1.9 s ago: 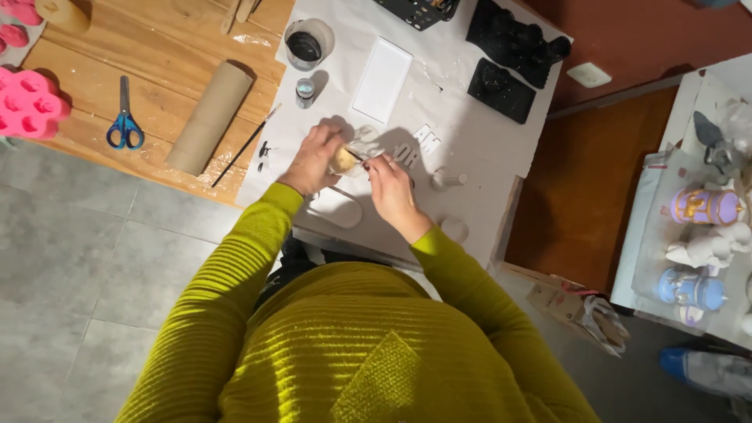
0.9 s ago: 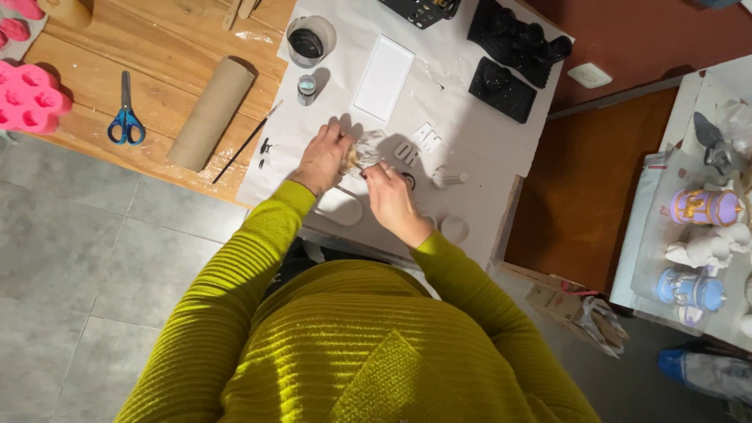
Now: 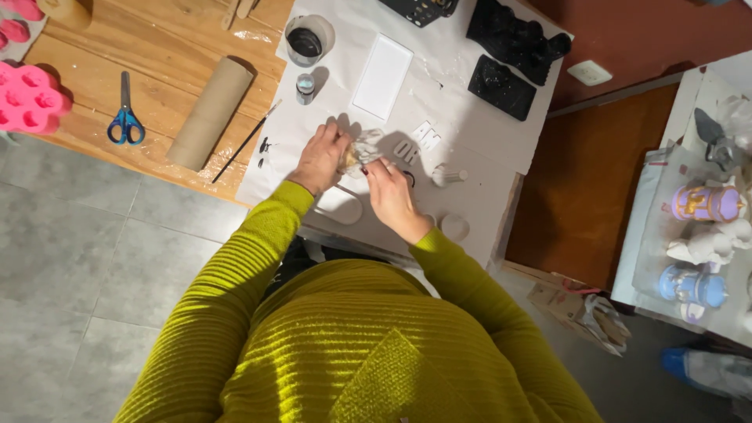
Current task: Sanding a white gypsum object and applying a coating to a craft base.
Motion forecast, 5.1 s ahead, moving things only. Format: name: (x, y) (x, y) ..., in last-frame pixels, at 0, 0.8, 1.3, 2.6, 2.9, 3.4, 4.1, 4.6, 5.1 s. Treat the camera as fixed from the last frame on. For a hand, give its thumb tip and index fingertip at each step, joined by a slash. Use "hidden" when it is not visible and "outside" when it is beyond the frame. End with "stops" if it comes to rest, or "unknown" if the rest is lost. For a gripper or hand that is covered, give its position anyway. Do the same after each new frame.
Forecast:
clear plastic cup of yellow paint: (355, 156) (332, 136) (341, 141) (343, 144) (344, 145) (339, 142) stops
black-handled paintbrush: (361, 165) (309, 129) (320, 140) (340, 168) (351, 157) (341, 161) (342, 152) (340, 158) (336, 160)
left hand: (337, 173)/(350, 139) (331, 164)/(323, 116) (336, 163)/(330, 129) (322, 158)/(338, 133) (323, 157)/(339, 133) (321, 157)/(333, 127) stops
right hand: (369, 176)/(366, 172) (388, 247)/(385, 241) (368, 199)/(373, 179) (350, 181)/(344, 171) (353, 178)/(348, 170) (348, 172)/(343, 164) stops

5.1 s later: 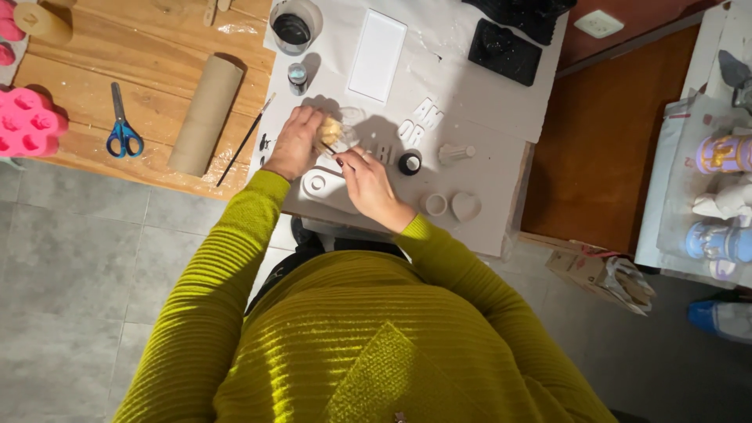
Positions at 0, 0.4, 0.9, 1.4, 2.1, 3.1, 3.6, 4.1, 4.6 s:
black-handled paintbrush: (334, 153) (335, 152) (335, 145) (345, 147) (348, 141) (343, 137) (340, 132) (341, 135) (348, 138)
left hand: (315, 148)/(328, 114) (313, 150)/(330, 116) (315, 150)/(329, 116) (317, 150)/(329, 117) (325, 149)/(333, 112) (323, 152)/(318, 110) (323, 153)/(318, 111) (324, 161)/(304, 96) (271, 216)/(274, 210)
right hand: (346, 163)/(337, 156) (347, 162)/(338, 154) (351, 159)/(342, 150) (354, 160)/(348, 154) (353, 159)/(349, 154) (355, 154)/(348, 144) (346, 147)/(339, 139) (346, 155)/(365, 118) (369, 158)/(371, 133)

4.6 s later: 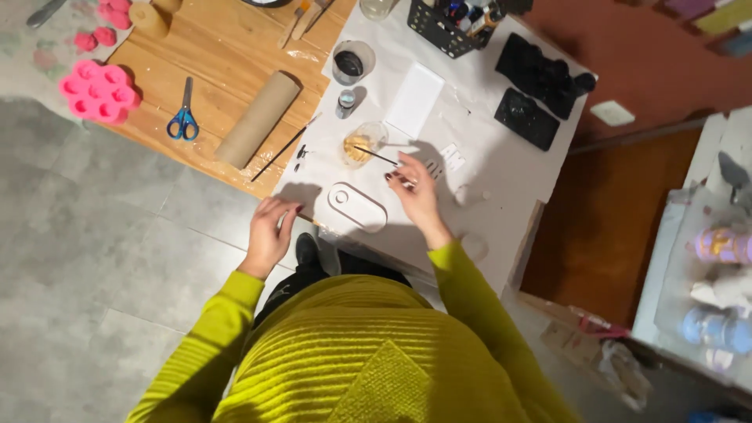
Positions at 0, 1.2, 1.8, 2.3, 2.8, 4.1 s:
black-handled paintbrush: (377, 156) (376, 155) (373, 138) (446, 144) (394, 185) (369, 234)
white oval gypsum tray: (357, 207) (347, 209) (302, 208) (313, 180) (331, 189) (336, 195)
left hand: (296, 210)/(299, 205) (316, 225)/(334, 219) (271, 197)/(306, 183) (281, 168)/(318, 155) (298, 177)/(336, 164) (302, 180)/(340, 169)
right hand: (393, 177)/(399, 156) (351, 232)/(362, 194) (376, 141)/(374, 133) (467, 152)/(457, 145) (414, 192)/(402, 183) (382, 239)/(375, 233)

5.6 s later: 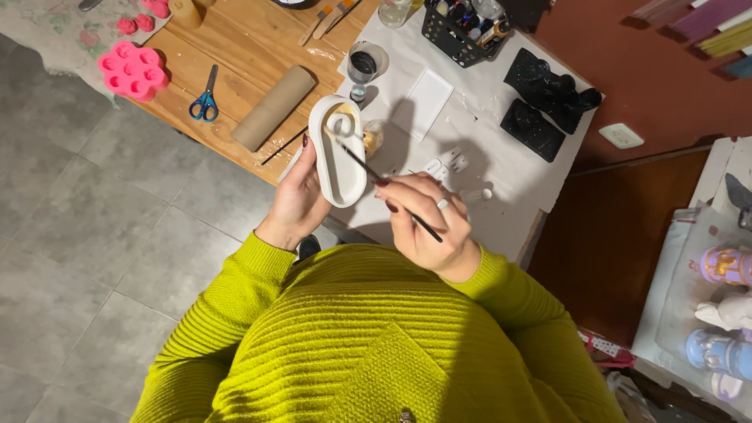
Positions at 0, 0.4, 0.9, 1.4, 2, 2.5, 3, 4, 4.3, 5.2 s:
black-handled paintbrush: (385, 187) (372, 192) (369, 196) (419, 141) (387, 122) (426, 154) (391, 166) stops
white oval gypsum tray: (338, 150) (337, 156) (330, 157) (304, 154) (302, 163) (337, 155) stops
left hand: (308, 142)/(341, 131) (304, 142)/(349, 134) (297, 141)/(346, 134) (275, 143)/(313, 131) (272, 150)/(308, 140) (307, 144)/(339, 135) (304, 151)/(338, 142) (301, 151)/(332, 140) stops
right hand: (388, 190)/(384, 182) (381, 203)/(374, 191) (378, 213)/(370, 202) (436, 149)/(429, 145) (391, 124)/(388, 120) (457, 162)/(448, 154) (411, 176)/(404, 164) (407, 181)/(399, 172) stops

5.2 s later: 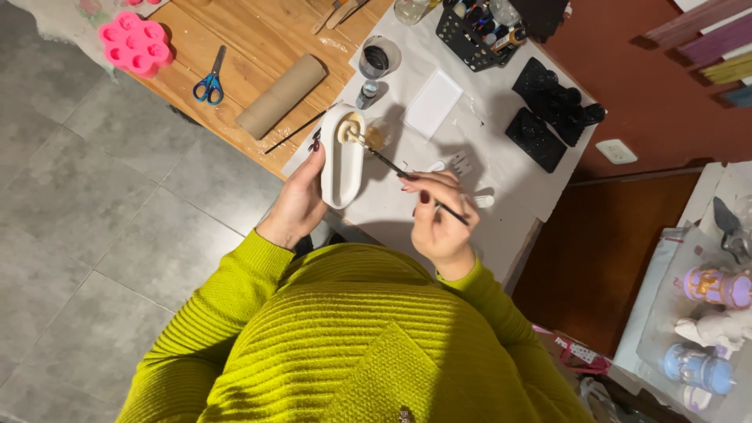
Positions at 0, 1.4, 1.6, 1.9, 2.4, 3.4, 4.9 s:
black-handled paintbrush: (409, 179) (407, 180) (412, 185) (411, 189) (433, 154) (442, 193) (423, 204)
white oval gypsum tray: (343, 156) (345, 160) (343, 160) (341, 159) (341, 163) (347, 179) (346, 166)
left hand: (318, 148)/(343, 138) (318, 149)/(347, 143) (319, 150)/(345, 144) (317, 151)/(344, 146) (314, 151)/(340, 150) (321, 158)/(358, 155) (317, 149)/(360, 140)
right hand: (427, 186)/(420, 178) (410, 190)/(406, 185) (417, 193)/(411, 187) (428, 192)/(421, 183) (455, 152)/(439, 155) (464, 201)/(453, 193) (433, 216)/(435, 206)

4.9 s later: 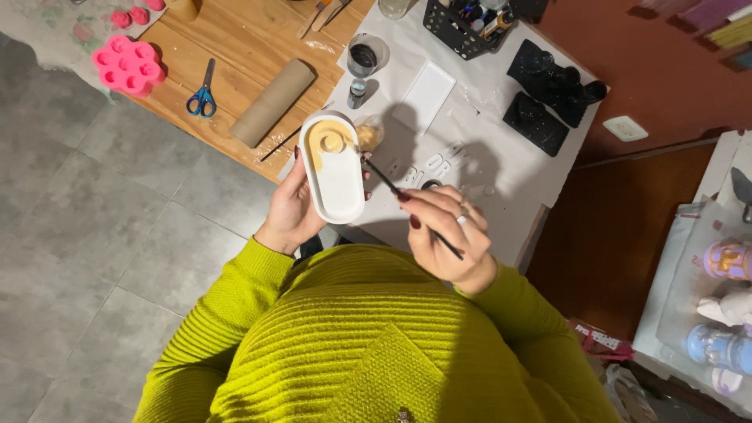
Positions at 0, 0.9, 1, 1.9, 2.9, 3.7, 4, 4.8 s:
black-handled paintbrush: (404, 199) (399, 209) (404, 203) (412, 207) (391, 179) (395, 121) (381, 117) (415, 159)
white oval gypsum tray: (333, 167) (334, 167) (334, 165) (335, 163) (332, 160) (296, 157) (290, 165) (318, 152)
left hand: (301, 151)/(345, 140) (303, 147)/(348, 133) (304, 148)/(348, 134) (299, 150)/(344, 136) (306, 158)/(326, 133) (265, 147)/(298, 134) (260, 154)/(298, 142) (289, 146)/(320, 133)
right hand: (416, 210)/(416, 199) (410, 217)/(410, 207) (411, 218)/(411, 208) (415, 218)/(413, 208) (405, 188)/(400, 179) (400, 118)/(397, 116) (381, 116)/(380, 115) (446, 162)/(434, 149)

